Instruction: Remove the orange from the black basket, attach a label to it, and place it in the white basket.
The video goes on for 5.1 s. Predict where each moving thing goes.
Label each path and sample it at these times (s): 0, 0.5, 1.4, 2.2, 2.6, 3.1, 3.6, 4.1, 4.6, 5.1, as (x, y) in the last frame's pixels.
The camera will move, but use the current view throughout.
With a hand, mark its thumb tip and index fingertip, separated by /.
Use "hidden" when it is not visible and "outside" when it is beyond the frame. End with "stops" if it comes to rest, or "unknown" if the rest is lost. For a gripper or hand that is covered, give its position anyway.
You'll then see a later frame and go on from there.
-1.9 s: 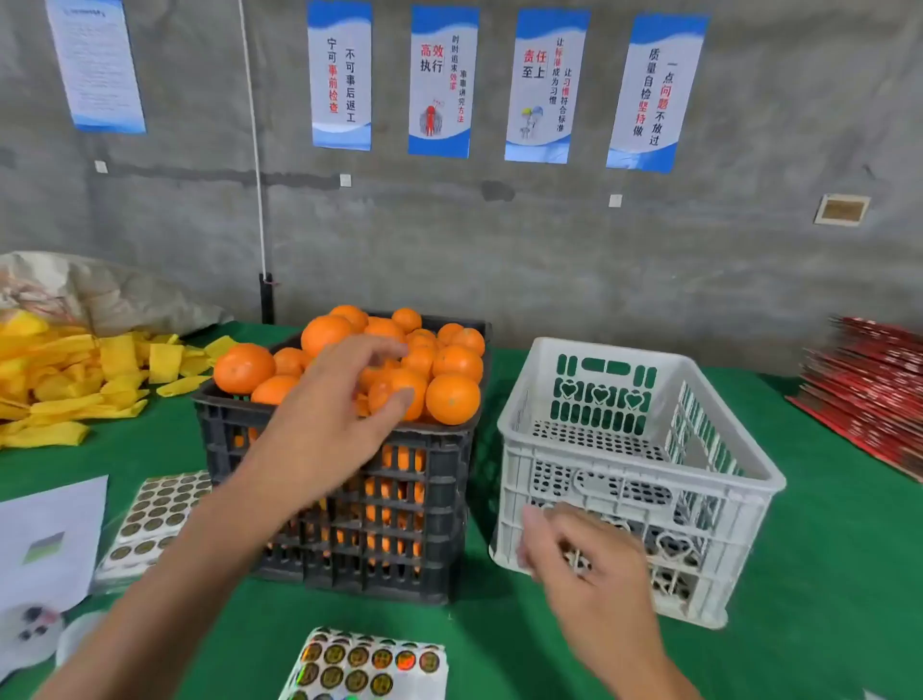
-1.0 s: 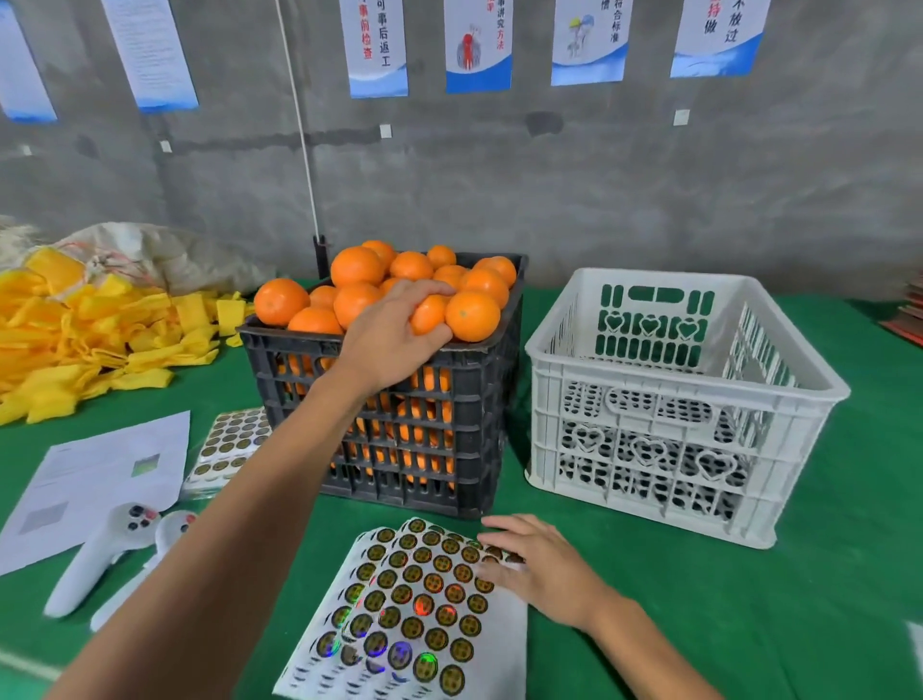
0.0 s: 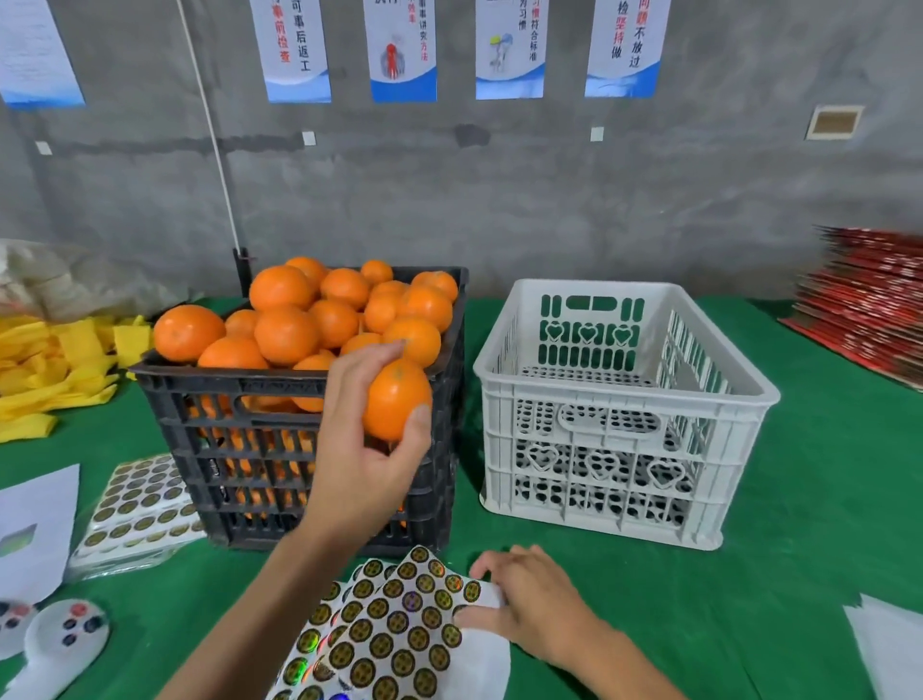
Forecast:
orange: (397, 400) (495, 546) (502, 556) (502, 556) (494, 556) (508, 518) (551, 435) (590, 362) stops
orange: (412, 342) (412, 342) (412, 342) (412, 342) (412, 342) (412, 342) (417, 333) (470, 414) (491, 552) (492, 552)
white plastic basket: (613, 407) (613, 407) (613, 407) (613, 407) (613, 407) (613, 407) (616, 403) (646, 394) stops
sheet of round holographic stickers: (425, 635) (524, 590) (535, 591) (516, 587) (516, 587) (516, 587) (516, 587) (516, 587) (514, 586) (504, 570)
left hand: (419, 405)/(401, 346) (513, 543)/(518, 501) (523, 556)/(524, 511) (516, 546)/(518, 506) (501, 525)/(506, 504) (530, 521)/(515, 456) (454, 340)/(414, 315) (508, 422)/(480, 370) (514, 563)/(507, 503) (512, 561)/(507, 512)
right hand: (451, 616)/(468, 575) (539, 547)/(532, 520) (539, 544)/(528, 541) (528, 539)/(520, 529) (498, 577)/(506, 518) (497, 543)/(520, 476) (582, 361)/(593, 382) (611, 394)/(613, 386) (524, 614)/(514, 544) (524, 578)/(516, 574)

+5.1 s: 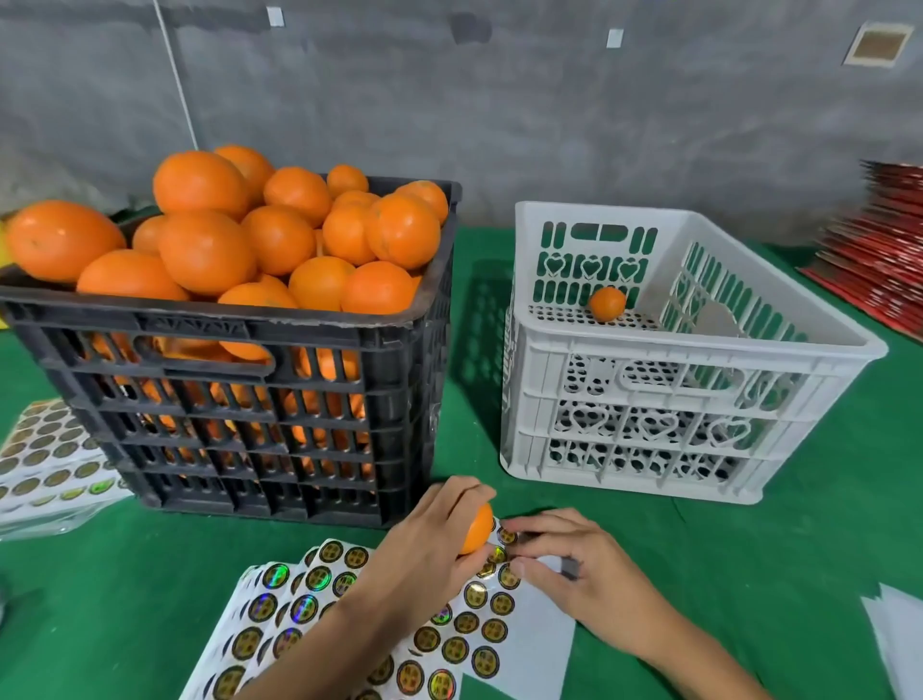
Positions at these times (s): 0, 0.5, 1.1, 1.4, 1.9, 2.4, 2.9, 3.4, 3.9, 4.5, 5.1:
orange: (475, 525) (479, 517) (602, 283) (592, 314) (579, 357) stops
orange: (402, 229) (402, 229) (402, 229) (402, 229) (455, 226) (466, 498) (462, 504) (469, 512) (461, 507) (637, 229) (664, 345)
orange: (379, 290) (379, 290) (379, 290) (379, 290) (379, 290) (379, 290) (379, 290) (379, 290) (379, 290) (379, 290) (388, 273)
sheet of round holographic stickers: (498, 606) (515, 644) (515, 644) (515, 644) (515, 644) (521, 650) (498, 643) (520, 620) (521, 578) stops
left hand: (497, 539)/(494, 481) (507, 546)/(490, 459) (628, 307)/(655, 218) (563, 220)/(560, 176) (494, 258)/(458, 163) (473, 506)/(461, 467) (467, 512)/(455, 468) (476, 521)/(461, 474) (465, 505)/(457, 472) (585, 232)/(596, 170) (407, 281)/(391, 252)
right hand: (511, 561)/(501, 554) (515, 510)/(510, 511) (634, 330)/(669, 246) (601, 383)/(591, 326) (480, 552)/(473, 491) (483, 564)/(486, 504) (486, 558)/(498, 494) (506, 511)/(502, 513) (487, 521)/(487, 494) (614, 288)/(695, 210) (507, 444)/(499, 411)

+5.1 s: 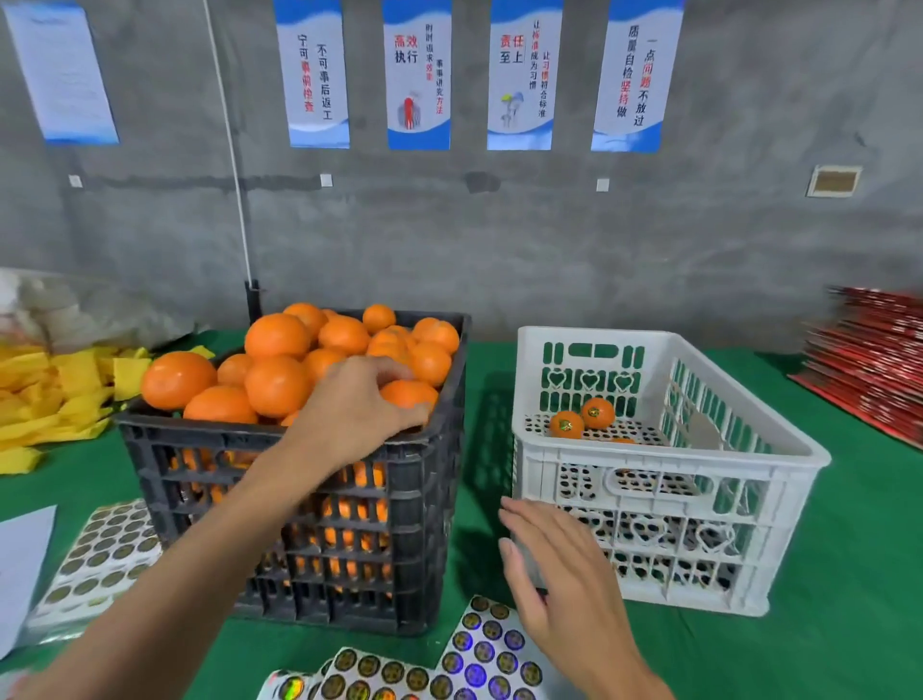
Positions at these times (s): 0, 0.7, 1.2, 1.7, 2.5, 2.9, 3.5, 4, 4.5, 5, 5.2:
orange: (410, 400) (479, 598) (475, 607) (473, 608) (479, 614) (471, 608) (546, 413) (597, 439) (645, 463) stops
orange: (388, 354) (388, 354) (388, 354) (388, 354) (388, 354) (388, 354) (388, 354) (388, 354) (390, 362) (464, 403) (475, 523)
sheet of round holographic stickers: (498, 657) (498, 657) (489, 678) (481, 686) (504, 622) stops
left hand: (424, 405)/(413, 382) (495, 645)/(473, 561) (491, 649)/(461, 571) (486, 639)/(460, 571) (492, 646)/(469, 578) (488, 634)/(464, 571) (566, 439)/(519, 367) (518, 416)/(522, 398) (402, 386)/(398, 335) (481, 432)/(467, 358) (490, 562)/(482, 482)
right hand: (506, 544)/(499, 513) (505, 626)/(500, 575) (487, 665)/(493, 608) (501, 653)/(499, 647) (487, 643)/(506, 562) (479, 663)/(491, 574) (552, 463)/(589, 393) (525, 471)/(534, 433) (507, 467)/(514, 432) (492, 438)/(489, 404) (505, 536)/(501, 522)

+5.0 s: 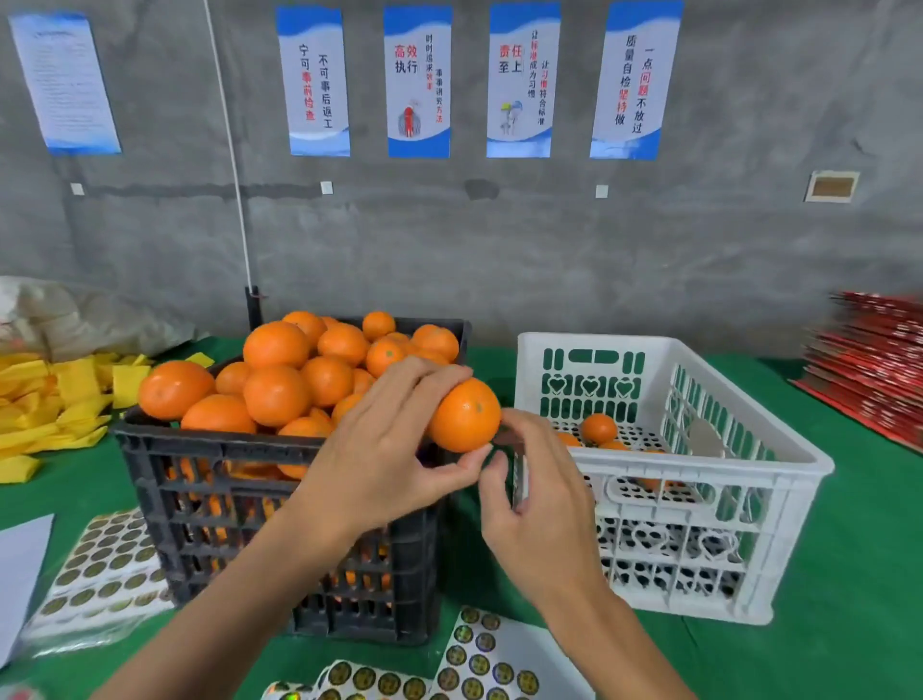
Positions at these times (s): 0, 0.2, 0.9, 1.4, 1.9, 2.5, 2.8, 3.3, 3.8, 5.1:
orange: (464, 414) (475, 537) (465, 636) (467, 642) (461, 635) (550, 453) (581, 412) hidden hidden hidden
orange: (350, 411) (350, 411) (350, 411) (350, 411) (350, 411) (350, 411) (350, 411) (376, 416) (396, 401) (505, 597)
sheet of round holographic stickers: (505, 661) (505, 661) outside (510, 637) stops
left hand: (482, 444)/(467, 369) (491, 577)/(483, 494) (480, 662)/(469, 597) (482, 670)/(476, 608) (471, 637)/(469, 598) (542, 446)/(543, 411) (500, 350)/(503, 358) (383, 435)/(391, 395) (402, 410)/(398, 352) (523, 639)/(514, 546)
right hand: (493, 450)/(489, 415) (507, 549)/(502, 535) outside/(487, 656) (527, 630)/(517, 631) (484, 678)/(484, 615) (531, 492)/(574, 430) (585, 465)/(594, 398) (558, 486)/(569, 446) (562, 485)/(570, 445) (529, 662)/(511, 630)

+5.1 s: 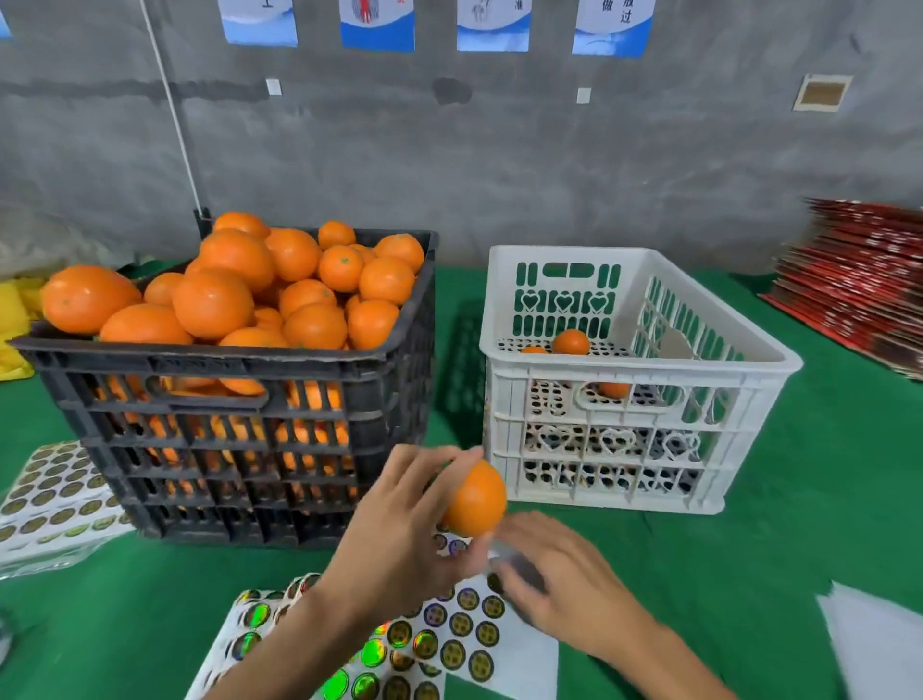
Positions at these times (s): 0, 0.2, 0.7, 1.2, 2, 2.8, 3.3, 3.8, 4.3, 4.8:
orange: (472, 498) (462, 538) (462, 535) (463, 540) (463, 493) hidden hidden (533, 435) stops
orange: (236, 260) (236, 260) (236, 260) (236, 260) (236, 260) (235, 258) (372, 362) (446, 547) (437, 533) (442, 542)
sheet of round holographic stickers: (490, 628) (491, 623) (489, 624) (486, 627) (486, 627) (486, 627) (486, 627) (486, 627) (491, 598) (495, 580)
left hand: (490, 534)/(482, 450) (484, 562)/(451, 483) (481, 552)/(448, 487) (486, 563)/(455, 493) (486, 517)/(454, 447) (276, 321)/(255, 242) (407, 361)/(400, 322) (468, 573)/(470, 502) (455, 551)/(446, 492) (457, 551)/(451, 503)
right hand: (497, 555)/(479, 528) (488, 577)/(482, 549) (482, 601)/(483, 584) (522, 524)/(515, 533) (464, 530)/(484, 459) (509, 367)/(518, 350) (368, 429)/(402, 324) (445, 587)/(450, 506) (454, 631)/(453, 548) (465, 591)/(467, 546)

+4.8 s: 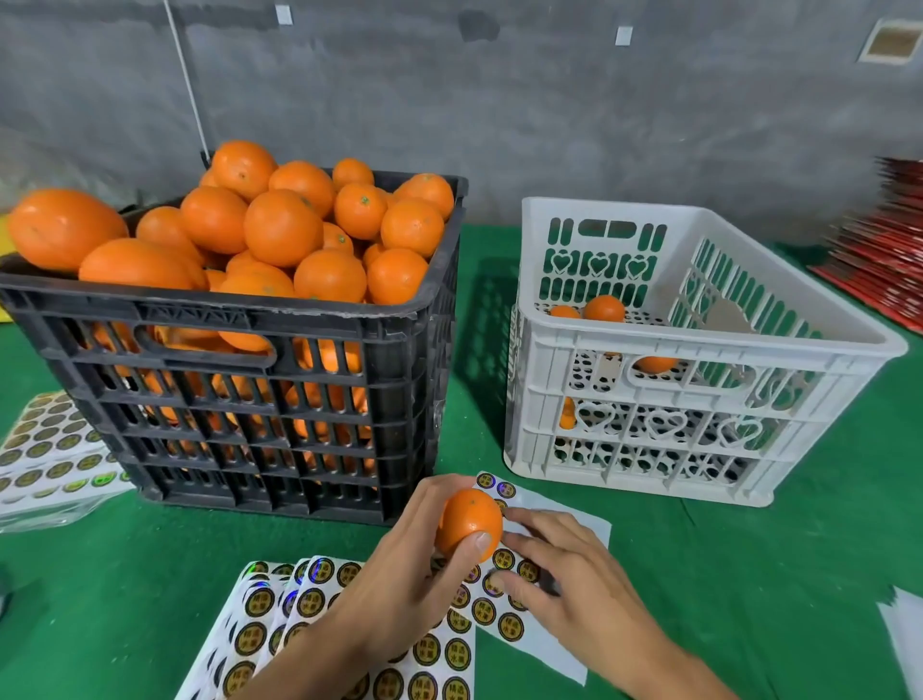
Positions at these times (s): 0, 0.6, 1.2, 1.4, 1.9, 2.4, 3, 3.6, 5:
orange: (469, 525) (468, 526) (470, 531) (469, 532) (464, 524) (467, 528) (588, 300) hidden (599, 359)
orange: (330, 279) (330, 279) (330, 279) (330, 279) (330, 279) (330, 279) (330, 279) (340, 276) (477, 511)
left hand: (486, 537)/(479, 482) (482, 533)/(477, 487) (484, 539)/(481, 491) (484, 540)/(484, 493) (473, 524)/(497, 494) (489, 547)/(482, 484) (585, 334)/(590, 227) (351, 309)/(352, 249) (507, 530)/(480, 468)
right hand: (491, 578)/(490, 526) (496, 558)/(493, 531) (494, 560)/(500, 525) (497, 563)/(500, 534) (504, 542)/(486, 526) (481, 584)/(501, 481) (584, 349)/(648, 270) (566, 351)/(573, 313) (516, 573)/(519, 502)

